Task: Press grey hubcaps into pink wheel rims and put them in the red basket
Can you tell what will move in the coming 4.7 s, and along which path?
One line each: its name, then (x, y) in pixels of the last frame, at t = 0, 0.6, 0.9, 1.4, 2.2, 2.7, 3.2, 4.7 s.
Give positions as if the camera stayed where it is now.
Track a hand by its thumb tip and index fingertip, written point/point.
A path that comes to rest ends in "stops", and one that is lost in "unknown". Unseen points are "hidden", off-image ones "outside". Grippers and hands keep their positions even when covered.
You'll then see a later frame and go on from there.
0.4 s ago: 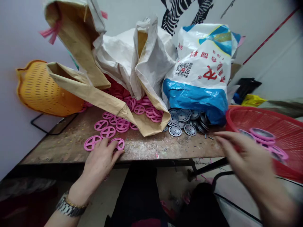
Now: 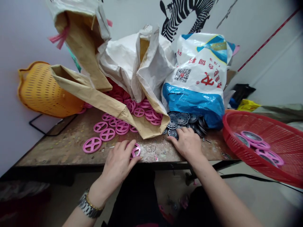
pink wheel rim: (134, 150) (148, 153) (157, 158) (164, 160) (166, 165) (168, 166) (169, 168) hidden
grey hubcap: (173, 133) (181, 135) (169, 154) (167, 159) (167, 167) (168, 168) (168, 173) hidden
left hand: (138, 155)/(135, 142) (151, 160)/(149, 137) (159, 166)/(160, 142) (165, 165)/(163, 151) (167, 164)/(169, 163) (168, 168)/(172, 165) (167, 165)/(167, 173) (117, 136)/(108, 128)
right hand: (171, 136)/(178, 134) (182, 135)/(183, 137) (171, 152)/(172, 156) (171, 156)/(174, 157) (172, 164)/(173, 162) (171, 165)/(175, 160) (170, 169)/(169, 171) unknown

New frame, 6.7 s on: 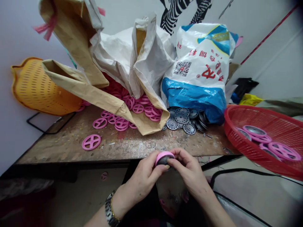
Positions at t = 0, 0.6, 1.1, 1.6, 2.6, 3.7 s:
pink wheel rim: (91, 143) (91, 143) (91, 143) (99, 140) (149, 149) (162, 156)
grey hubcap: (172, 124) (172, 124) (172, 124) (172, 124) (176, 122) (164, 158)
left hand: (166, 163)/(169, 161) (165, 165)/(164, 146) (136, 145)/(131, 131) (106, 140)/(95, 131) (154, 157)/(149, 133) (169, 162)/(169, 152)

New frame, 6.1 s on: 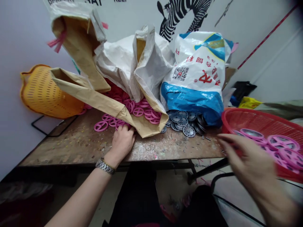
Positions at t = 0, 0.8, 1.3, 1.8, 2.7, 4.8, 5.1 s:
pink wheel rim: (122, 126) (136, 145) (139, 147) (152, 151) (164, 158) hidden hidden
grey hubcap: hidden hidden (165, 132) (175, 147) (164, 161) hidden hidden
pink wheel rim: hidden (120, 126) (120, 126) (120, 126) (120, 126) (120, 127) (129, 134)
left hand: (134, 134)/(134, 131) (140, 152)/(137, 139) (144, 152)/(140, 137) (150, 148)/(150, 143) (160, 152)/(167, 154) (128, 127)/(123, 124) (134, 138)/(130, 134)

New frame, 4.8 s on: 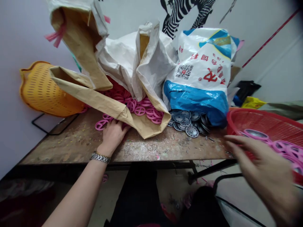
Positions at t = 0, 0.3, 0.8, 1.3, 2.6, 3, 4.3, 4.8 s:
pink wheel rim: (122, 125) (131, 133) (138, 145) (152, 153) (171, 163) (172, 165) hidden hidden
grey hubcap: (192, 131) (192, 132) (191, 131) (196, 130) (171, 166) (171, 169) hidden hidden
pink wheel rim: hidden hidden hidden (134, 141) (134, 141) (134, 141) (135, 141) (141, 146)
pink wheel rim: hidden (122, 127) (131, 129) stops
left hand: (130, 126)/(124, 122) (136, 137)/(131, 133) (141, 151)/(140, 140) (155, 162)/(151, 140) (171, 163)/(173, 165) (171, 163)/(172, 170) (140, 145)/(131, 134) (146, 150)/(141, 136)
right hand: (223, 144)/(218, 140) (193, 133)/(190, 130) (187, 132)/(193, 130) (199, 130)/(198, 131) (174, 162)/(171, 160) (173, 164)/(172, 168) unknown

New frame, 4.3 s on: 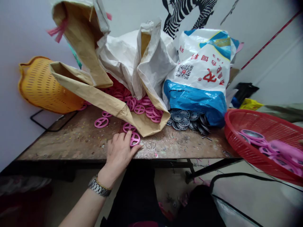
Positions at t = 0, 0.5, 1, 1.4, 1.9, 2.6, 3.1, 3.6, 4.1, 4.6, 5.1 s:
pink wheel rim: (134, 139) (140, 144) (151, 148) (165, 149) (172, 159) (173, 163) (174, 165) (178, 172) (182, 177) (227, 160) hidden
grey hubcap: hidden hidden (189, 123) (183, 146) (174, 159) (173, 167) (174, 168) (178, 172) (182, 178) (223, 163) hidden
left hand: (139, 143)/(130, 132) (145, 148)/(139, 134) (156, 156)/(151, 135) (167, 152)/(163, 141) (168, 152)/(172, 150) (172, 161)/(170, 170) (177, 167)/(177, 166) (180, 178)/(181, 165) (183, 186)/(184, 166) (173, 172)/(175, 159) (151, 124)/(156, 120)

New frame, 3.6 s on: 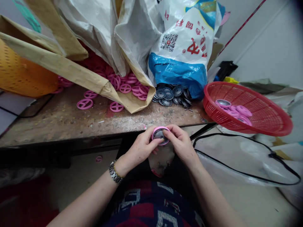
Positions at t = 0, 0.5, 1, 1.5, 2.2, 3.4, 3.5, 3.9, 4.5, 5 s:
pink wheel rim: (161, 135) (164, 139) (196, 119) hidden hidden hidden hidden hidden hidden hidden
grey hubcap: (161, 136) (164, 140) (195, 121) hidden hidden hidden hidden hidden hidden hidden
left hand: (163, 140)/(164, 131) (165, 145)/(167, 132) (157, 137)/(159, 128) (136, 100)/(141, 97) (142, 94)/(142, 92) (144, 95)/(145, 92) (144, 94)/(145, 92) (145, 94)/(146, 92) (143, 95)/(144, 93) (145, 95)/(144, 94)
right hand: (163, 131)/(163, 134) (167, 137)/(165, 138) (199, 121)/(195, 120) (210, 103)/(206, 100) (179, 119)/(175, 119) (177, 118)/(174, 119) stops

